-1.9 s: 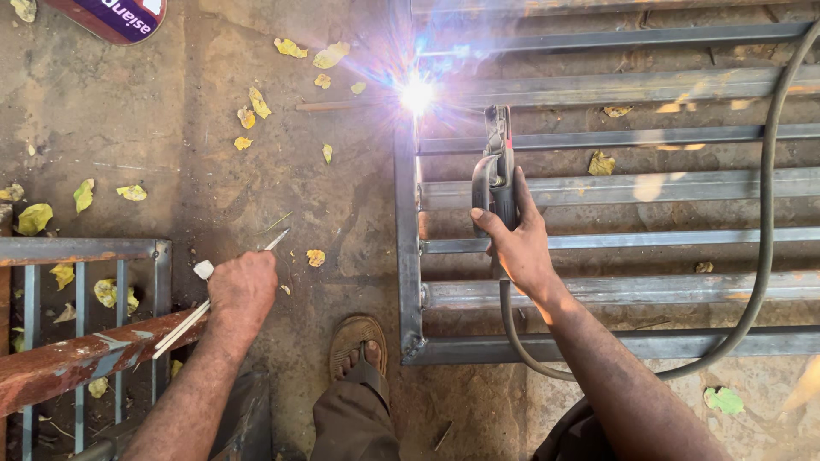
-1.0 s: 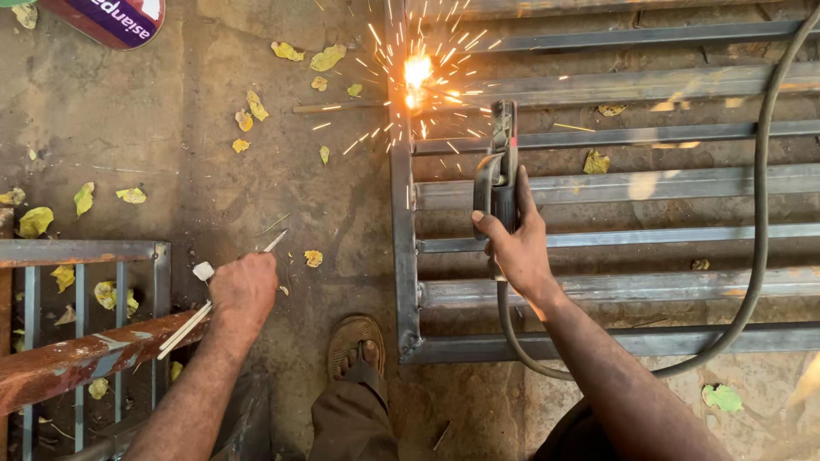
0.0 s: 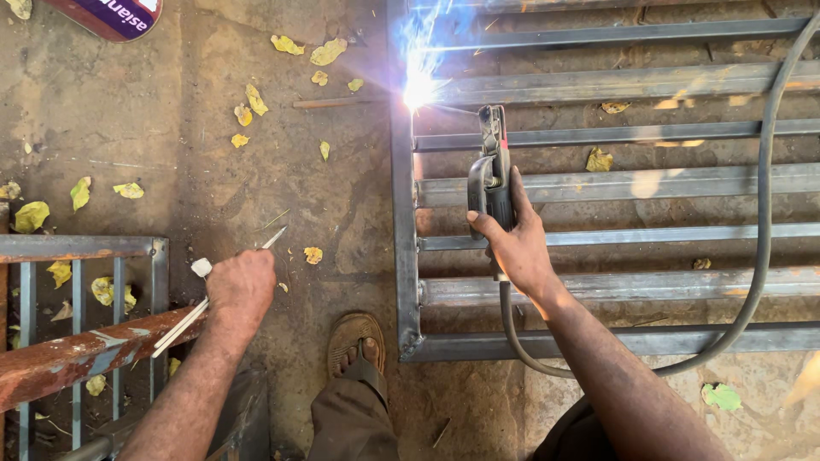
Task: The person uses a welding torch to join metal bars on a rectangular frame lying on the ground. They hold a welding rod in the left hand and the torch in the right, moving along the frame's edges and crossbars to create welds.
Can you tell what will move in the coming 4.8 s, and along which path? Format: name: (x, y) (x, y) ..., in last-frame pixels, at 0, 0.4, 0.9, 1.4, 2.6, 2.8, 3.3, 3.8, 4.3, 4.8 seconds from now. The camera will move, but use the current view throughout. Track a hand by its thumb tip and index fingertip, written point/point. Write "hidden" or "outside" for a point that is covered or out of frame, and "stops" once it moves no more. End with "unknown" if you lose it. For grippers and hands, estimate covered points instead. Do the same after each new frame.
black welding electrode holder with cable: (493, 183) (494, 184) (495, 184) (502, 186) (490, 192) (491, 192) (492, 202) (487, 200) stops
right hand: (474, 218)/(516, 170) (476, 216)/(515, 169) (477, 215)/(514, 171) (484, 216)/(523, 172) (475, 211)/(506, 174) (480, 207)/(506, 173) (479, 223)/(509, 189) (473, 217)/(499, 183) stops

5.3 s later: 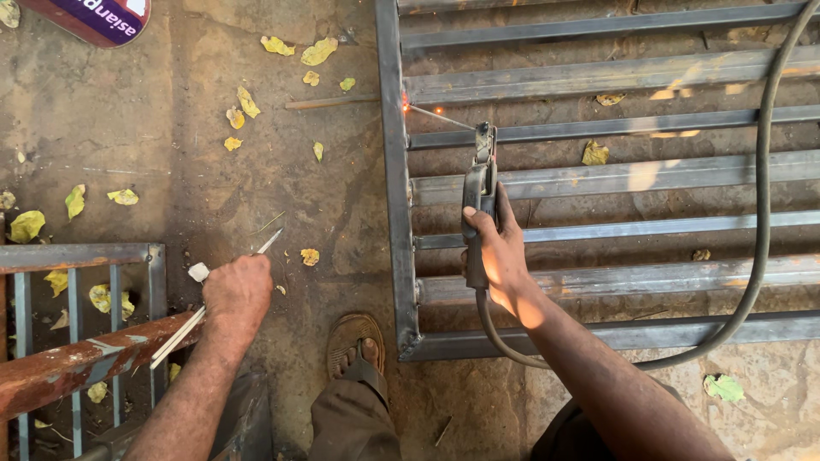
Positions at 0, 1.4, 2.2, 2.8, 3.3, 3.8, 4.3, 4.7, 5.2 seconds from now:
black welding electrode holder with cable: (480, 196) (482, 189) (509, 186) hidden hidden outside (535, 130) (500, 125) (466, 128)
bunch of thin welding rods: (217, 297) (217, 296) (220, 273) (165, 127) (221, 92) (205, 107) (140, 149) (135, 187) (132, 197)
left hand: (257, 271)/(254, 277) (258, 269)/(257, 276) (262, 245)/(260, 251) (207, 109)/(212, 110) (242, 65)/(245, 74) (237, 77)/(242, 87) (190, 127)/(191, 136) (165, 160)/(170, 162) (175, 160)/(175, 170)
right hand: (466, 209)/(494, 175) (465, 206)/(500, 167) (509, 166)/(493, 168) outside outside (753, 325)/outside (549, 125)/(512, 146) (468, 168)/(520, 138) (433, 171)/(492, 133)

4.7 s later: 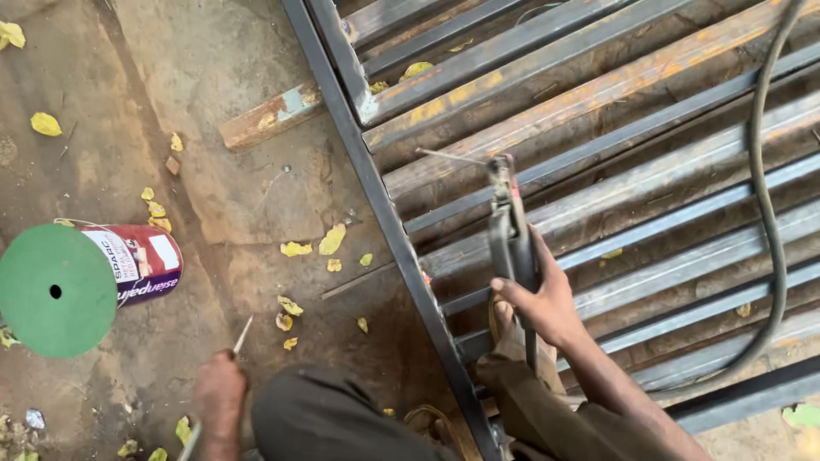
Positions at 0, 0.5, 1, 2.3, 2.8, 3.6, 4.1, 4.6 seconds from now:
black welding electrode holder with cable: (510, 228) (478, 235) (470, 240) (481, 231) (477, 235) (472, 231) (464, 233) (477, 229)
right hand: (497, 285)/(530, 226) (466, 292)/(502, 226) (459, 298)/(494, 230) (471, 287)/(503, 228) (462, 284)/(493, 229) (468, 285)/(499, 228) (458, 282)/(490, 224) (465, 275)/(493, 218)

